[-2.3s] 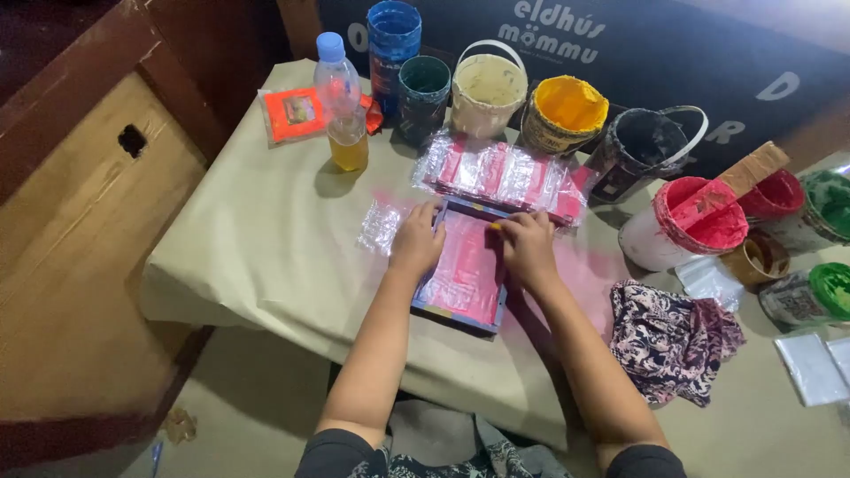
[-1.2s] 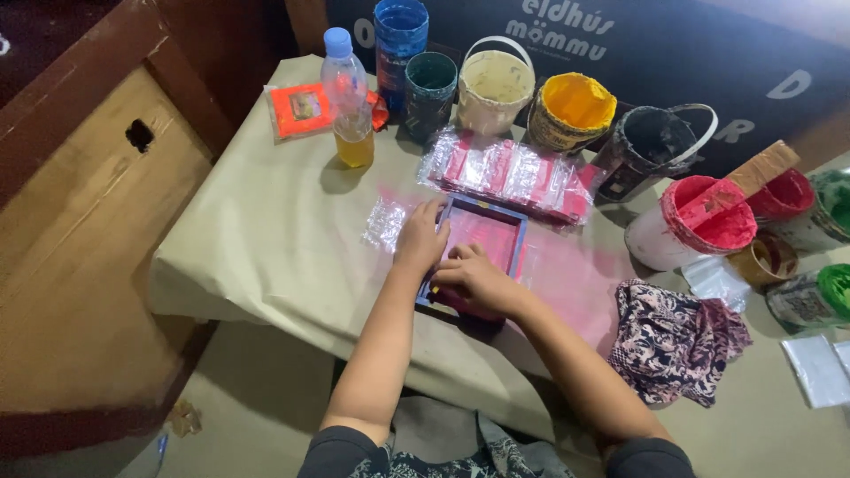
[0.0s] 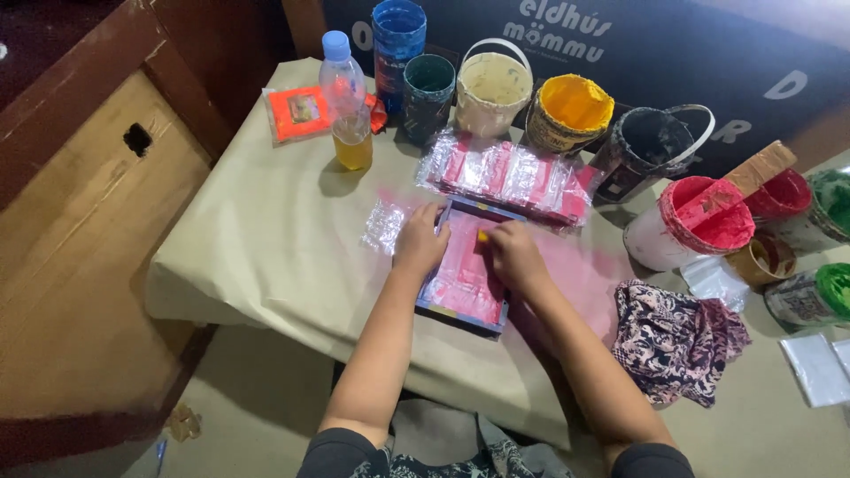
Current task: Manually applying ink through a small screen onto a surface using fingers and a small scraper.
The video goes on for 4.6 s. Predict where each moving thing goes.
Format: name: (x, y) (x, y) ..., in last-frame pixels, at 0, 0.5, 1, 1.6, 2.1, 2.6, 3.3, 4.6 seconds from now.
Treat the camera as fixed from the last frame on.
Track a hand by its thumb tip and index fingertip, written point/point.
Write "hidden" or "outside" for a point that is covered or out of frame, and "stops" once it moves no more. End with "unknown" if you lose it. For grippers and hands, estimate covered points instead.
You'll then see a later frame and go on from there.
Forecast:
small yellow scraper: (485, 238) (485, 265) (490, 254) (490, 247) (483, 245) (484, 264) (467, 261) (481, 269)
left hand: (448, 226)/(446, 208) (446, 227)/(448, 208) (444, 227)/(443, 190) stops
right hand: (491, 244)/(484, 237) (494, 276)/(487, 271) (497, 263)/(487, 254) (495, 258)/(484, 251) (489, 250)/(481, 246) (488, 282)/(478, 276) (482, 274)/(464, 259) (487, 277)/(479, 266)

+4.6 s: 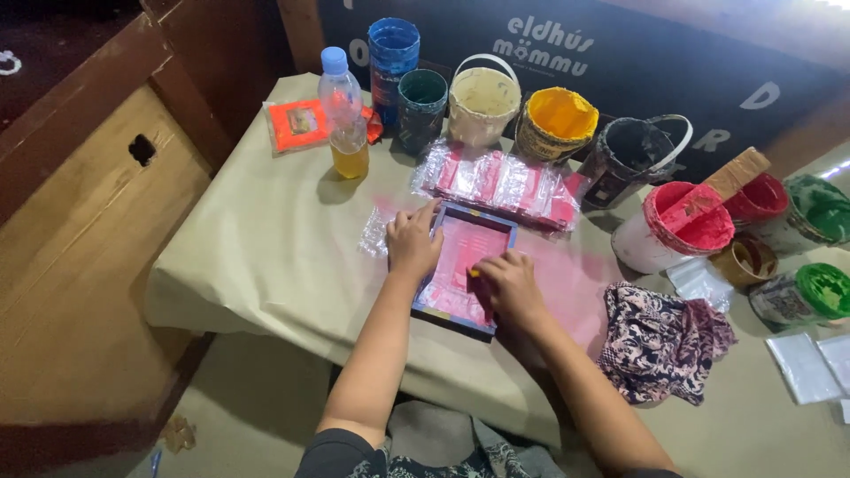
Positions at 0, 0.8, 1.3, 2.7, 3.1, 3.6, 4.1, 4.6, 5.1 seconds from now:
small yellow scraper: (475, 274) (493, 227) (478, 295) (468, 286) (483, 227) (473, 288) (478, 224) (467, 287) (463, 225)
right hand: (481, 281)/(474, 270) (500, 232)/(496, 230) (488, 302)/(479, 295) (476, 295)/(470, 290) (486, 235)/(485, 232) (480, 297)/(474, 293) (481, 229)/(479, 227) (474, 297)/(468, 288) (467, 231)/(462, 227)

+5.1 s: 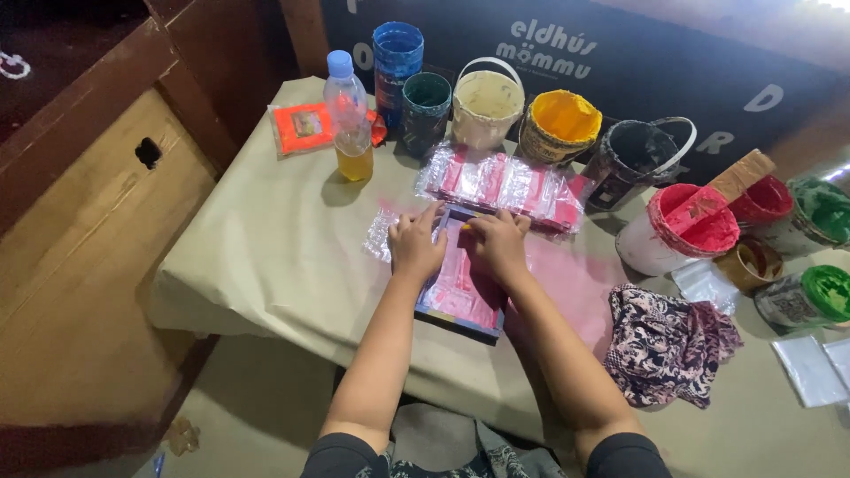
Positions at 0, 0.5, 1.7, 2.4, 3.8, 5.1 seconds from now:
small yellow scraper: (467, 227) (465, 277) (480, 225) (482, 308) (487, 318) (512, 321)
left hand: (441, 235)/(442, 205) (442, 234)/(441, 205) (443, 232)/(434, 203) (443, 231)/(439, 211) (444, 230)/(441, 215) (444, 245)/(429, 254)
right hand: (472, 232)/(467, 228) (467, 282)/(461, 274) (485, 233)/(480, 226) (490, 318)/(478, 302) (480, 320)/(478, 317) (527, 271)/(530, 271)

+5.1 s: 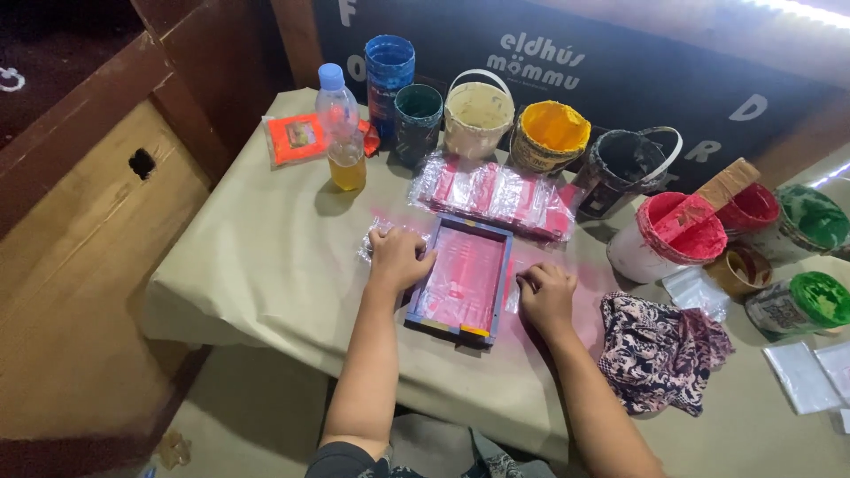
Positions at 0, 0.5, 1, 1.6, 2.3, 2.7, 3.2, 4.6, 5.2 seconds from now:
small blue-framed printing screen: (461, 278) (461, 276) (461, 276) (461, 275) (460, 273) (433, 267) (420, 262) stops
left hand: (435, 254)/(419, 262) (432, 253)/(421, 260) (432, 252)/(421, 260) (432, 253)/(422, 261) (431, 251)/(423, 256) (405, 244)/(398, 251) (391, 237)/(384, 244) stops

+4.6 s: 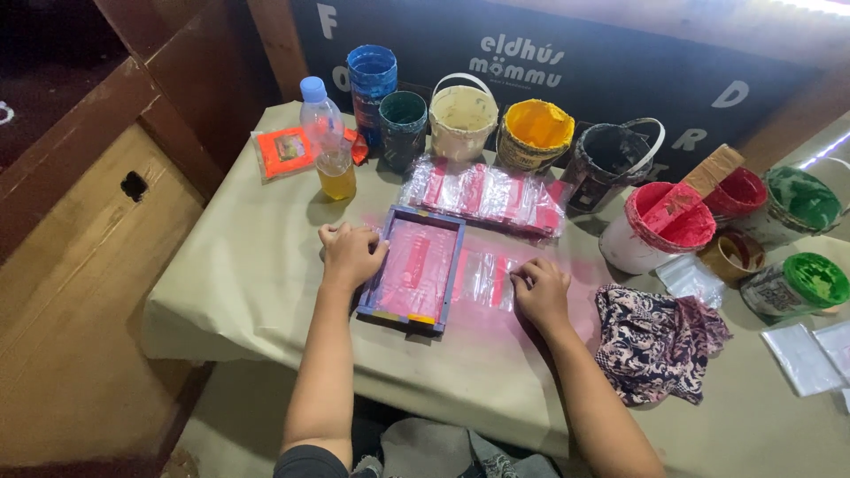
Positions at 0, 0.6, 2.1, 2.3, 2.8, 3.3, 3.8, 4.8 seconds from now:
small yellow scraper: (421, 319) (421, 319) (421, 319) (421, 319) (419, 316) (424, 235) (416, 303) (417, 295)
left hand: (385, 244)/(377, 251) (386, 244)/(379, 249) (386, 246)/(387, 236) stops
right hand: (512, 279)/(514, 278) (511, 278)/(515, 277) (461, 311)/(442, 289) (459, 310)/(441, 295) (417, 327)/(414, 314) (426, 239)/(424, 234) (425, 309)/(420, 310) (428, 308)/(413, 293)

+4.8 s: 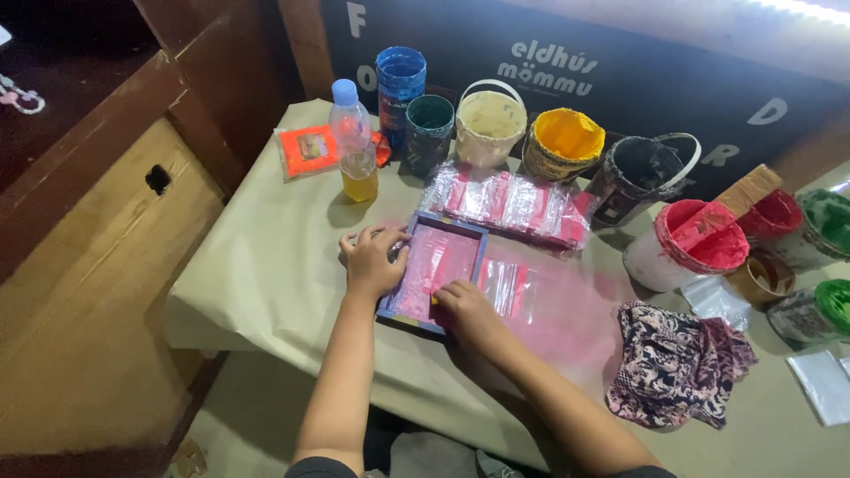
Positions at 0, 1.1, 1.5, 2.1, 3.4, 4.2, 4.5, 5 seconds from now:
small yellow scraper: (436, 300) (430, 294) (438, 297) (439, 294) (452, 250) (404, 313) (435, 322) (450, 263)
right hand: (446, 314)/(432, 299) (443, 302)/(427, 287) (446, 317)/(430, 305) (447, 309)/(433, 295) (457, 261)/(449, 256) (408, 311)/(402, 314) (434, 315)/(430, 324) (456, 274)/(453, 277)

